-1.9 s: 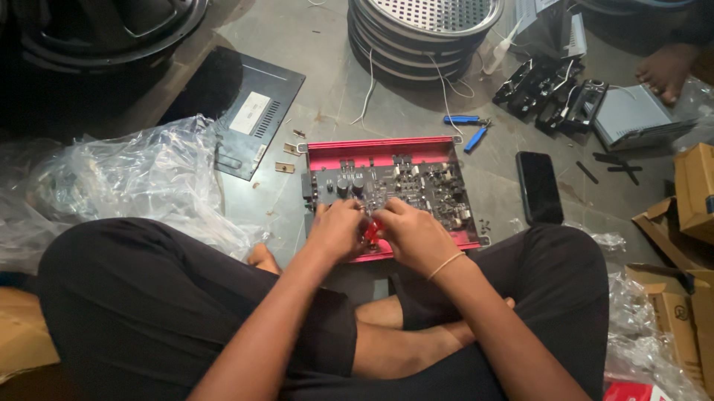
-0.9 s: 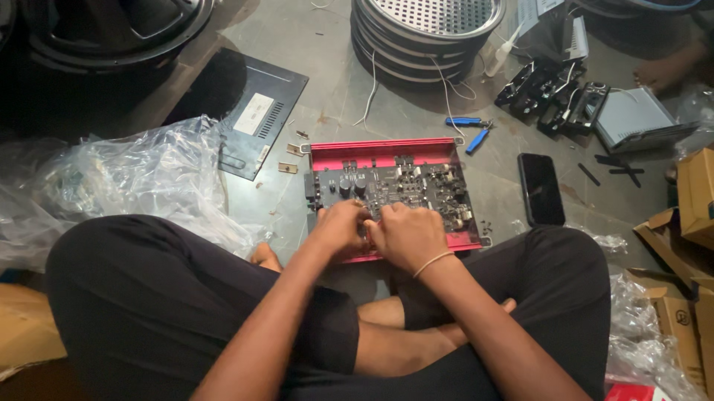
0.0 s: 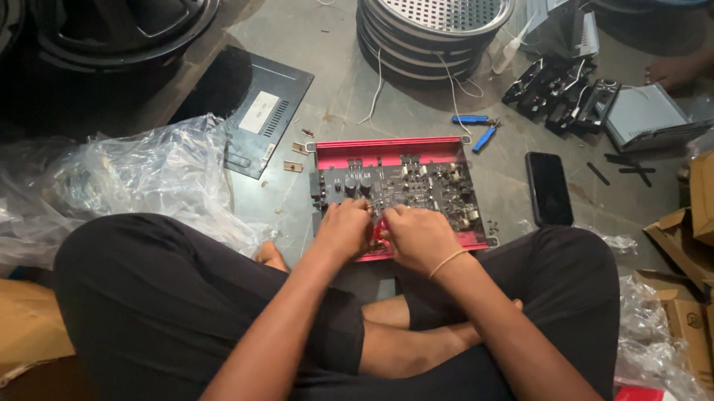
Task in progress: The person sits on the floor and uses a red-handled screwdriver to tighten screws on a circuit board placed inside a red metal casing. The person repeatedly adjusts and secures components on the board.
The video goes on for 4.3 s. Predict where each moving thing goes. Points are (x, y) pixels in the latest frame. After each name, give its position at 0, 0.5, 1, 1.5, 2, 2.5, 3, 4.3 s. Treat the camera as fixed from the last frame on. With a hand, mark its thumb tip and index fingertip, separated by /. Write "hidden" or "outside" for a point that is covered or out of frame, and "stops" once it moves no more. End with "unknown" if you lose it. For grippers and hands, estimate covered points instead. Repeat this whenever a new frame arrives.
right hand: (384, 237)/(394, 225) (377, 228)/(397, 230) (381, 235)/(372, 215) (381, 243)/(386, 225) (374, 243)/(380, 220) (380, 248)/(386, 236) (378, 242)/(387, 218) (386, 240)/(385, 218)

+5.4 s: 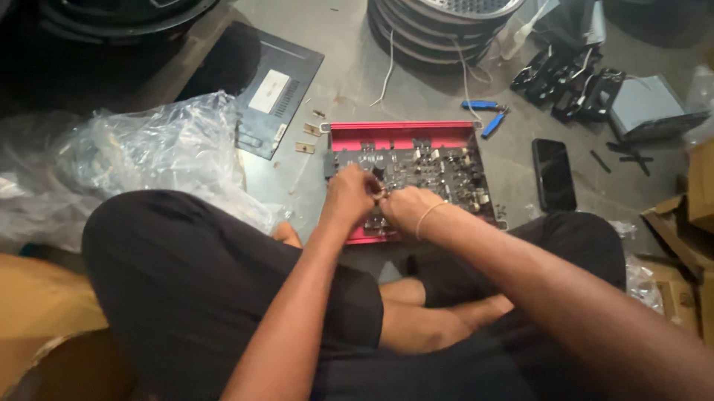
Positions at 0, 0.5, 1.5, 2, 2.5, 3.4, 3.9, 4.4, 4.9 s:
left hand: (376, 192)/(376, 184) (384, 221)/(389, 191) (373, 223)/(369, 207) (377, 219)/(374, 206) (381, 221)/(370, 212) (377, 218)/(373, 207) (378, 218)/(373, 203) (390, 222)/(388, 197) (386, 218)/(392, 195)
right hand: (386, 210)/(393, 209) (387, 219)/(376, 197) (399, 217)/(385, 208) (394, 216)/(379, 202) (380, 211)/(405, 202) (400, 211)/(389, 201) (398, 210)/(377, 203) (384, 210)/(400, 195) (398, 210)/(398, 196)

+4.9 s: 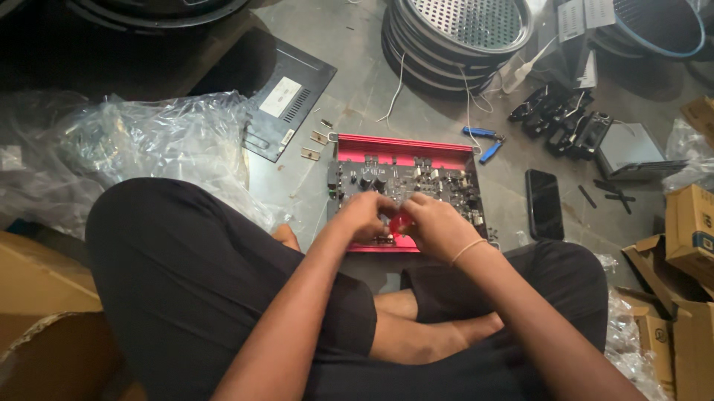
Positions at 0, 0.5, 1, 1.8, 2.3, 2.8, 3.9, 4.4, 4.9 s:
left hand: (389, 233)/(398, 211) (390, 230)/(394, 215) (388, 234)/(398, 207) (381, 230)/(378, 221) (379, 216)/(379, 212) (377, 226)/(377, 215) (397, 240)/(386, 210) (386, 238)/(385, 219) (380, 232)/(380, 224)
right hand: (404, 226)/(405, 212) (400, 229)/(400, 214) (408, 228)/(404, 211) (392, 228)/(408, 217) (392, 211)/(409, 219) (405, 227)/(399, 217) (392, 225)/(392, 217) (401, 230)/(390, 218) (408, 230)/(394, 219)

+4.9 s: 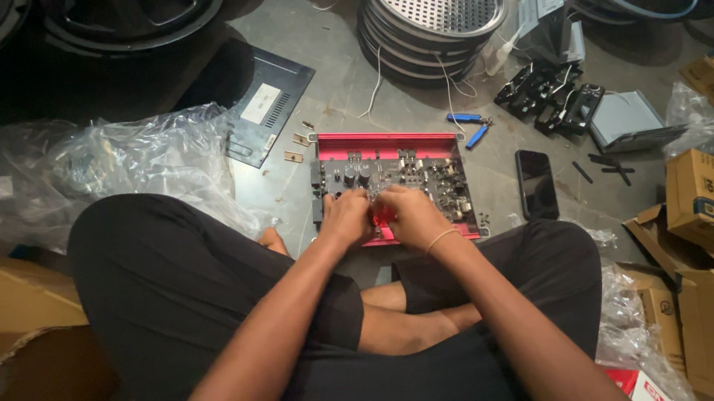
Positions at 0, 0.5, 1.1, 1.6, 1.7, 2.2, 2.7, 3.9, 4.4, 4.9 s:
red-handled screwdriver: (383, 213) (381, 183) (404, 158) (422, 229) (421, 236) (411, 247) hidden hidden hidden hidden
small metal clip with screw: hidden hidden (378, 187) (388, 190) (383, 195) (377, 218) (375, 223) (377, 217) hidden hidden
left hand: (369, 224)/(369, 217) (376, 205)/(372, 195) (381, 191)/(381, 191) (386, 194)/(393, 190) (383, 194)/(392, 189) (370, 215)/(368, 207) (364, 201)/(364, 203) (375, 217)/(367, 206) (373, 217)/(368, 213) (378, 224)/(373, 215)
right hand: (394, 219)/(378, 210) (391, 186)/(376, 176) (415, 162)/(411, 147) (395, 193)/(391, 191) (392, 197)/(390, 191) (383, 217)/(381, 219) (384, 224)/(386, 227) (383, 216)/(386, 223) (382, 223)/(389, 225) (380, 228)/(390, 222)

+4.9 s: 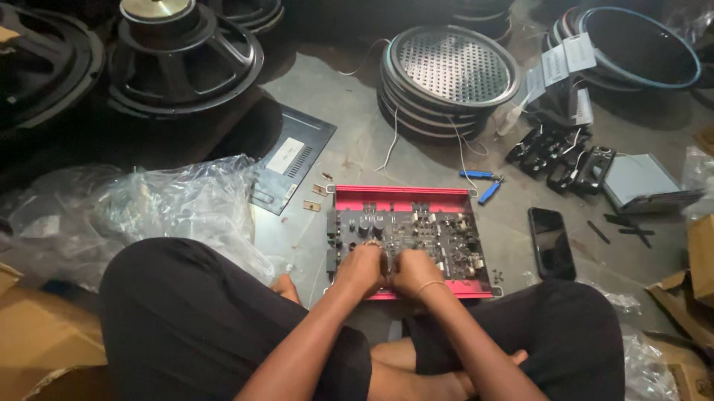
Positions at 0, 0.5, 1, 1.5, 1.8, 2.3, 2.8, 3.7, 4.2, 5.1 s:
red-handled screwdriver: hidden hidden (411, 263) (401, 265) (398, 268) (394, 271) (397, 273) (399, 264) (391, 268) (389, 272)
right hand: (388, 283)/(399, 277) (394, 279)/(400, 275) (418, 258)/(411, 248) (404, 267)/(400, 251) (393, 272)/(396, 257) (384, 259)/(410, 267) (403, 281)/(390, 269) (381, 269)/(404, 264) stops

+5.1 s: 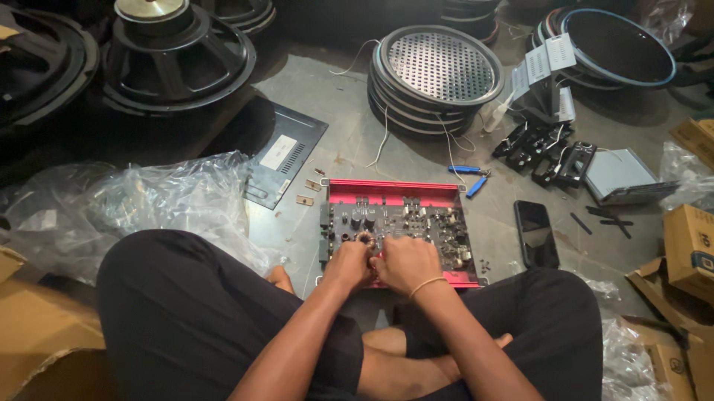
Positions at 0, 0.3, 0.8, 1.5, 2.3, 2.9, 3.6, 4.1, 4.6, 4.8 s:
red-handled screwdriver: (378, 262) (380, 259) (383, 253) (375, 259) (374, 258) (376, 251) (378, 247) (372, 249) (376, 251) (379, 255)
left hand: (374, 262)/(367, 261) (374, 259)/(371, 257) (379, 263)/(380, 248) (361, 263)/(363, 258) (369, 266)/(363, 257) (378, 264)/(365, 259) (374, 271)/(364, 259) (374, 267)/(367, 256) stops
right hand: (374, 260)/(391, 256) (371, 251)/(391, 253) (388, 258)/(369, 238) (381, 257)/(383, 253) (383, 261)/(371, 255) (374, 262)/(373, 251) (371, 256)/(376, 244) (372, 259)/(370, 235) (376, 260)/(376, 245) (387, 260)/(373, 241)

